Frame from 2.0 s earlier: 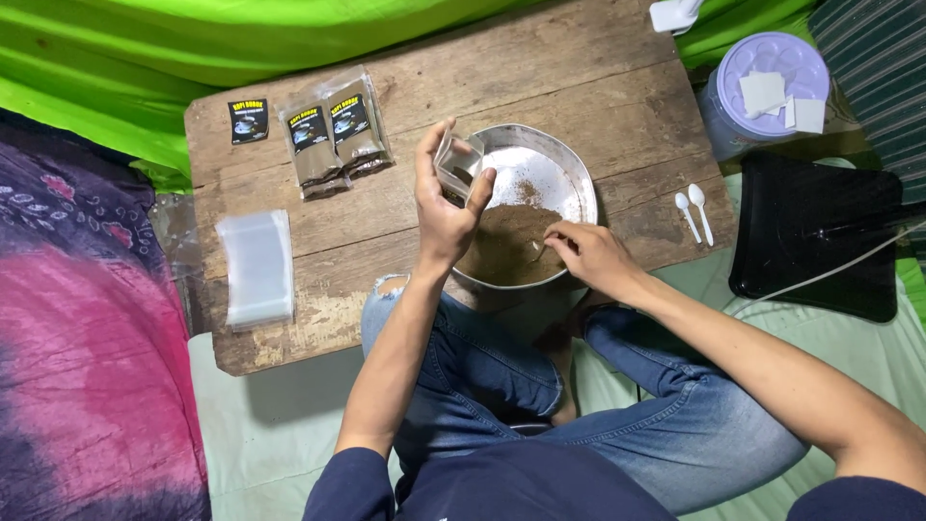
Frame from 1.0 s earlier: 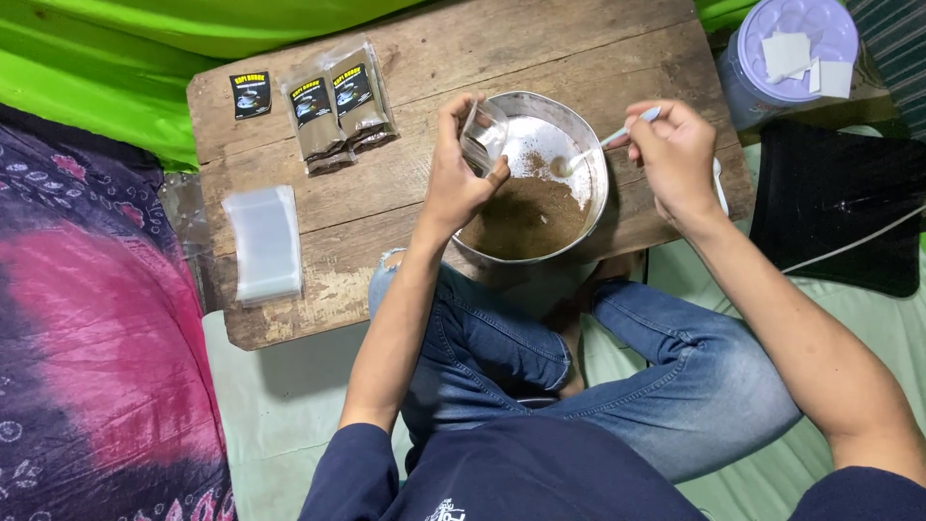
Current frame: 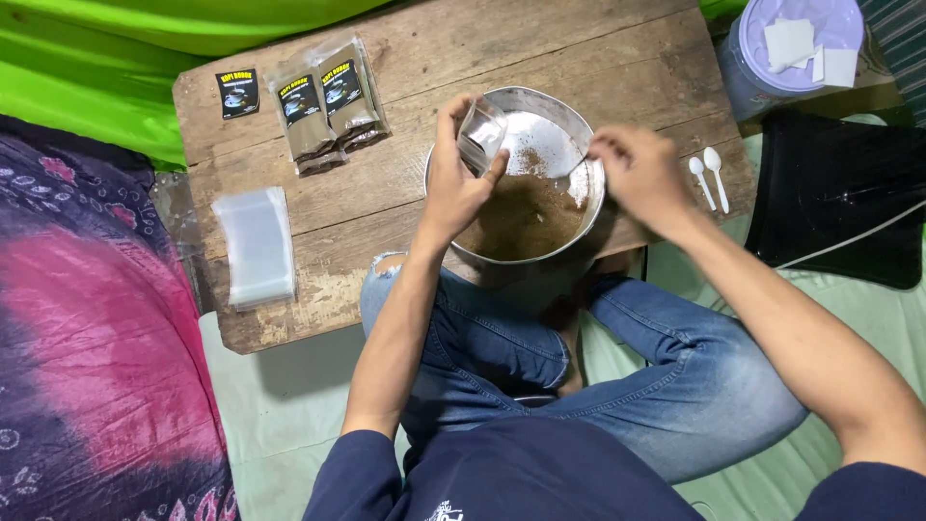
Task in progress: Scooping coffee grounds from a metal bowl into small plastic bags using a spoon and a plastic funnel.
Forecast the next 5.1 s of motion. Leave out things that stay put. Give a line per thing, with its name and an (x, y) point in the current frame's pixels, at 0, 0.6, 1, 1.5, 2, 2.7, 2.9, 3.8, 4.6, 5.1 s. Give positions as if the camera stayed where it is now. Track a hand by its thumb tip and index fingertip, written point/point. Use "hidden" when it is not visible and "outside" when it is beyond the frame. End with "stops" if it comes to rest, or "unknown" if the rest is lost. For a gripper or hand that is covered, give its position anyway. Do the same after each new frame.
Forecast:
clear plastic pouch with coffee grounds: (482, 136) (457, 129) (488, 136) (511, 150) (480, 136) (460, 135) (460, 131) (513, 153) (485, 140) (483, 140)
metal spoon with green handle: (583, 159) (550, 214) (603, 140) (581, 145) (551, 208) (539, 204) (570, 155) (553, 158) (536, 205) (522, 198)
left hand: (512, 156)/(478, 97) (501, 134)/(447, 83) (523, 158)/(481, 99) (531, 181)/(509, 112) (527, 153)/(478, 101) (508, 143)/(464, 94) (506, 138)/(461, 90) (541, 174)/(519, 112) (516, 150)/(484, 96) (513, 157)/(484, 95)
right hand: (598, 145)/(586, 138) (552, 208)/(547, 204) (617, 120)/(618, 100) (565, 134)/(561, 128) (557, 201)/(555, 193) (546, 185)/(540, 185) (587, 138)/(584, 129) (573, 151)/(554, 153) (543, 199)/(534, 194) (541, 189)/(525, 182)

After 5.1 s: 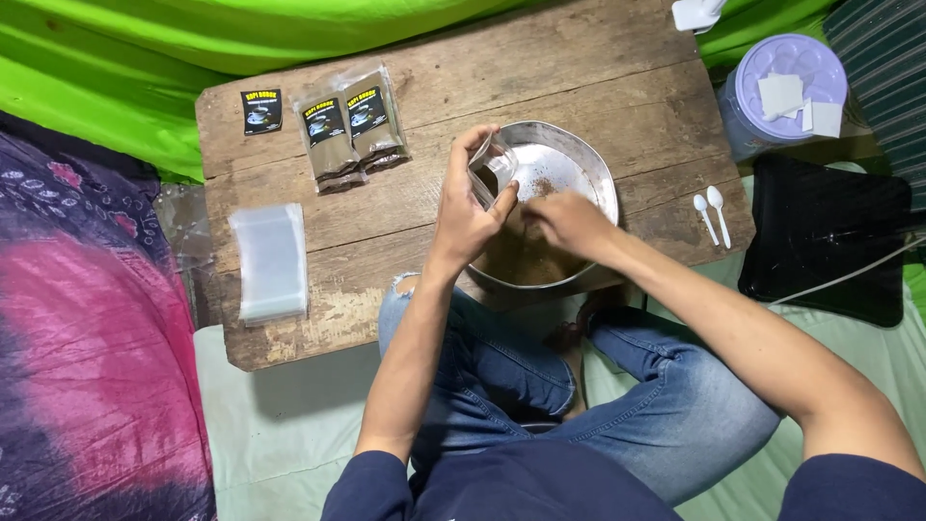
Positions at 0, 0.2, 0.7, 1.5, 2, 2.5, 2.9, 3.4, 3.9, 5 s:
clear plastic pouch with coffee grounds: (491, 168) (485, 167) (498, 167) (503, 172) (492, 171) (523, 230) (563, 144) (556, 134) (552, 147) (543, 159)
metal spoon with green handle: (527, 224) (530, 223) (610, 107) (627, 136) (558, 267) (573, 274) stops
left hand: (518, 186)/(494, 127) (512, 184)/(488, 129) (529, 180)/(504, 132) (533, 188)/(513, 133) (527, 186)/(507, 126) (535, 206)/(534, 127) (560, 216)/(547, 180) (542, 213)/(537, 185) (545, 220)/(539, 193) (544, 197)/(533, 178)
right hand: (540, 216)/(524, 209) (540, 213)/(530, 208) (636, 90)/(644, 66) (632, 139)/(637, 141) (555, 299)/(565, 274) (525, 291)/(537, 269) (547, 213)/(569, 211) (553, 220)/(564, 206) (554, 217)/(561, 192) (515, 202)/(523, 168)

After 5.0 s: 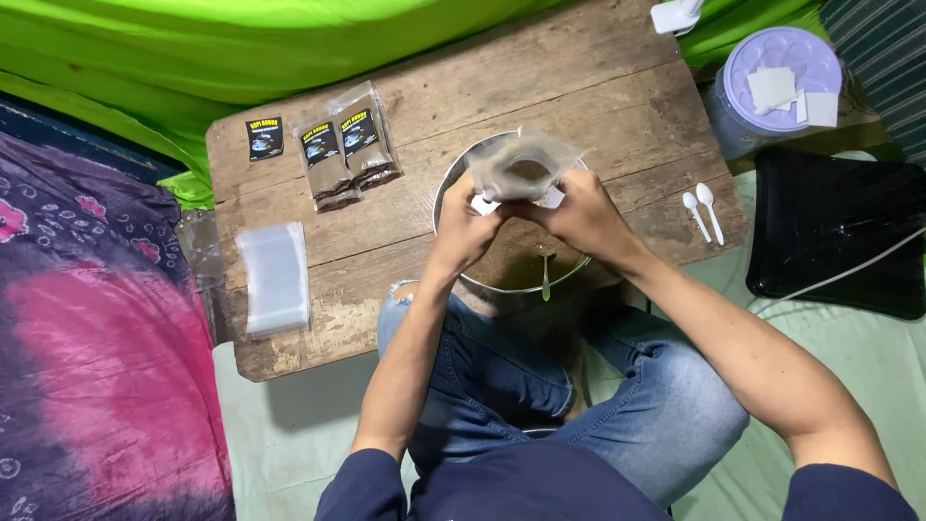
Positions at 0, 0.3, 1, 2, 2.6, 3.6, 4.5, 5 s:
clear plastic pouch with coffee grounds: (521, 169) (509, 165) (520, 221) (501, 175) (495, 162) (510, 174) stops
left hand: (527, 205)/(514, 188) (532, 215)/(520, 197) (526, 218)/(520, 179) (525, 214)/(519, 195) (508, 206)/(513, 190) (513, 219)/(512, 175) (516, 210)/(508, 194) (512, 209)/(508, 196)
right hand: (495, 211)/(502, 178) (499, 222)/(500, 181) (509, 227)/(498, 153) (517, 222)/(508, 158) (528, 213)/(526, 147) (533, 203)/(527, 142) (521, 220)/(516, 178) (524, 197)/(519, 183)

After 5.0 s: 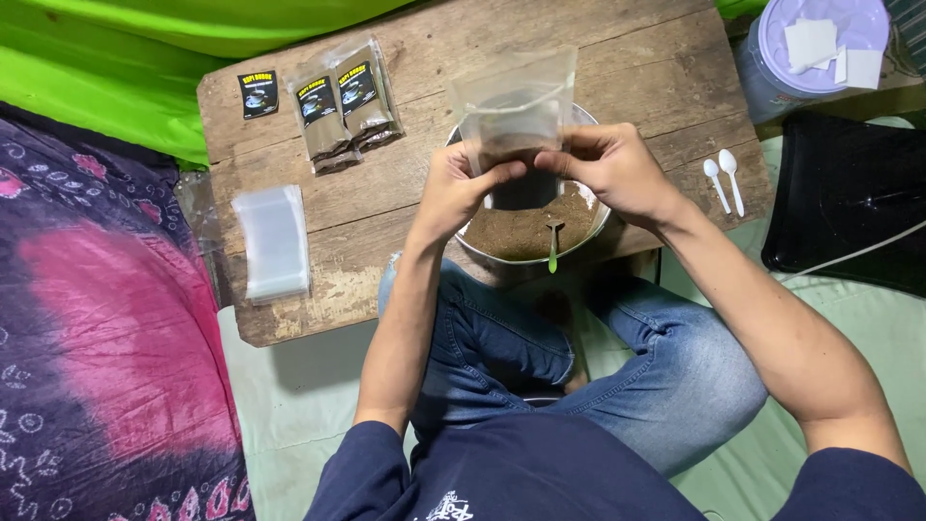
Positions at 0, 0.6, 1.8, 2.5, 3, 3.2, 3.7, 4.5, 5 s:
clear plastic pouch with coffee grounds: (518, 133) (524, 143) (532, 151) (526, 158) (524, 159) (522, 156) (539, 129) stops
left hand: (524, 173)/(521, 159) (514, 166)/(524, 171) (516, 163)/(521, 160) (501, 154)/(513, 155) (508, 150)/(518, 141) (498, 144)/(512, 138) (505, 147)/(519, 126) (493, 142)/(495, 123) (509, 151)/(512, 135)
right hand: (537, 160)/(533, 145) (537, 170)/(536, 148) (546, 158)/(545, 147) (559, 156)/(553, 144) (553, 155)/(551, 142) (550, 159)/(547, 149) (572, 132)/(562, 102) (574, 122)/(560, 98) (563, 123)/(546, 100)

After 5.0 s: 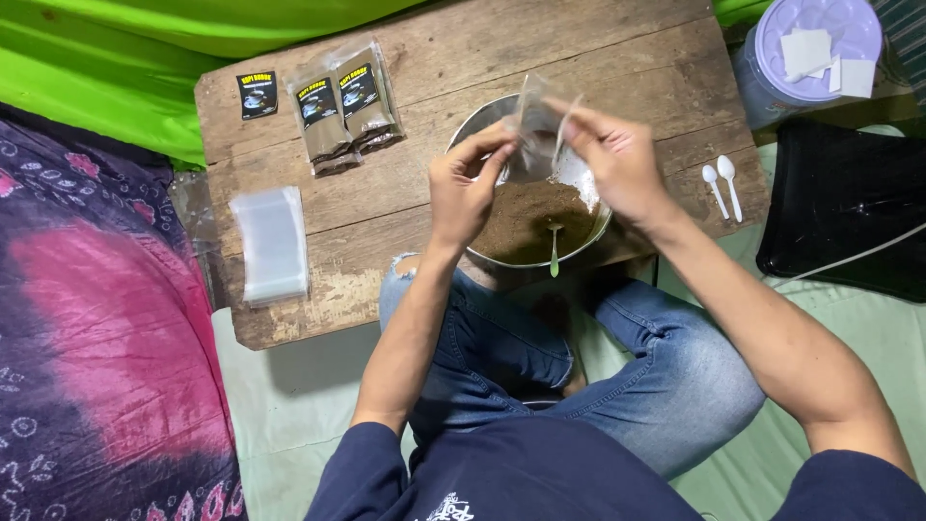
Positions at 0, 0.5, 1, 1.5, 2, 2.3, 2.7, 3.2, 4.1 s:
clear plastic pouch with coffee grounds: (541, 135) (535, 110) (515, 129) (490, 131) (487, 139) (495, 140) (516, 148) (519, 145) (494, 109)
left hand: (511, 153)/(513, 137) (497, 150)/(498, 136) (528, 170)/(499, 105) (513, 143)/(475, 99) (511, 165)/(482, 88) (525, 188)/(498, 97) (558, 216)/(512, 99) (555, 210)/(508, 101) (515, 164)/(494, 142)
right hand: (564, 126)/(548, 103) (507, 190)/(594, 64) (503, 213)/(562, 76) (505, 231)/(509, 136) (503, 222)/(521, 200) (525, 203)/(526, 210) (538, 220)/(525, 203) (524, 221)/(524, 214) (518, 219)/(525, 113)

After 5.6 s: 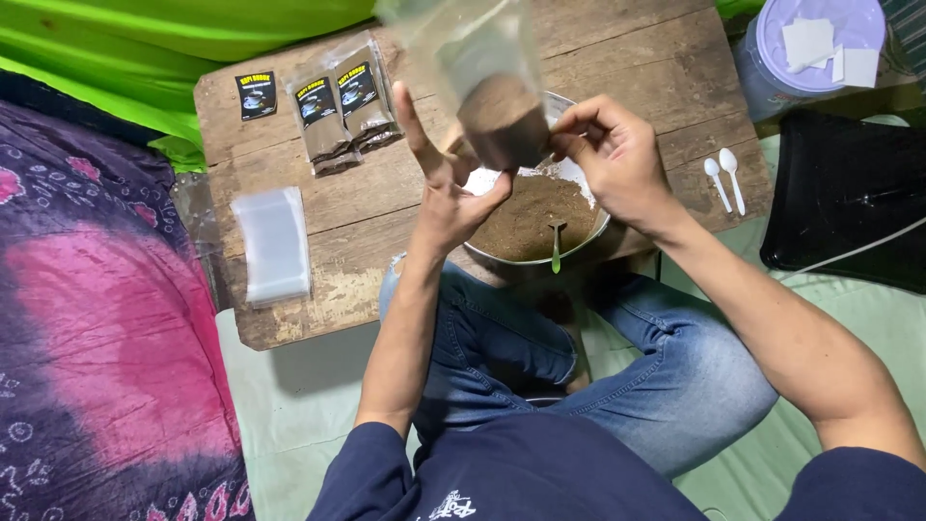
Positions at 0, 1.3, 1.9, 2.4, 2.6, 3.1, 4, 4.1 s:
clear plastic pouch with coffee grounds: (485, 84) (482, 80) (526, 78) (513, 118) (509, 94) (524, 171) (540, 187) (542, 164)
left hand: (522, 179)/(398, 106) (499, 168)/(388, 96) (511, 170)/(481, 103) (523, 192)/(510, 168) (530, 189)/(520, 139) (527, 176)/(524, 139) (530, 187)/(533, 159) (519, 187)/(529, 161)
right hand: (558, 145)/(557, 128) (539, 169)/(512, 156) (536, 194)/(537, 139) (525, 183)/(521, 122) (536, 197)/(535, 150) (533, 207)/(526, 105) (533, 195)/(518, 134) (533, 194)/(518, 133)

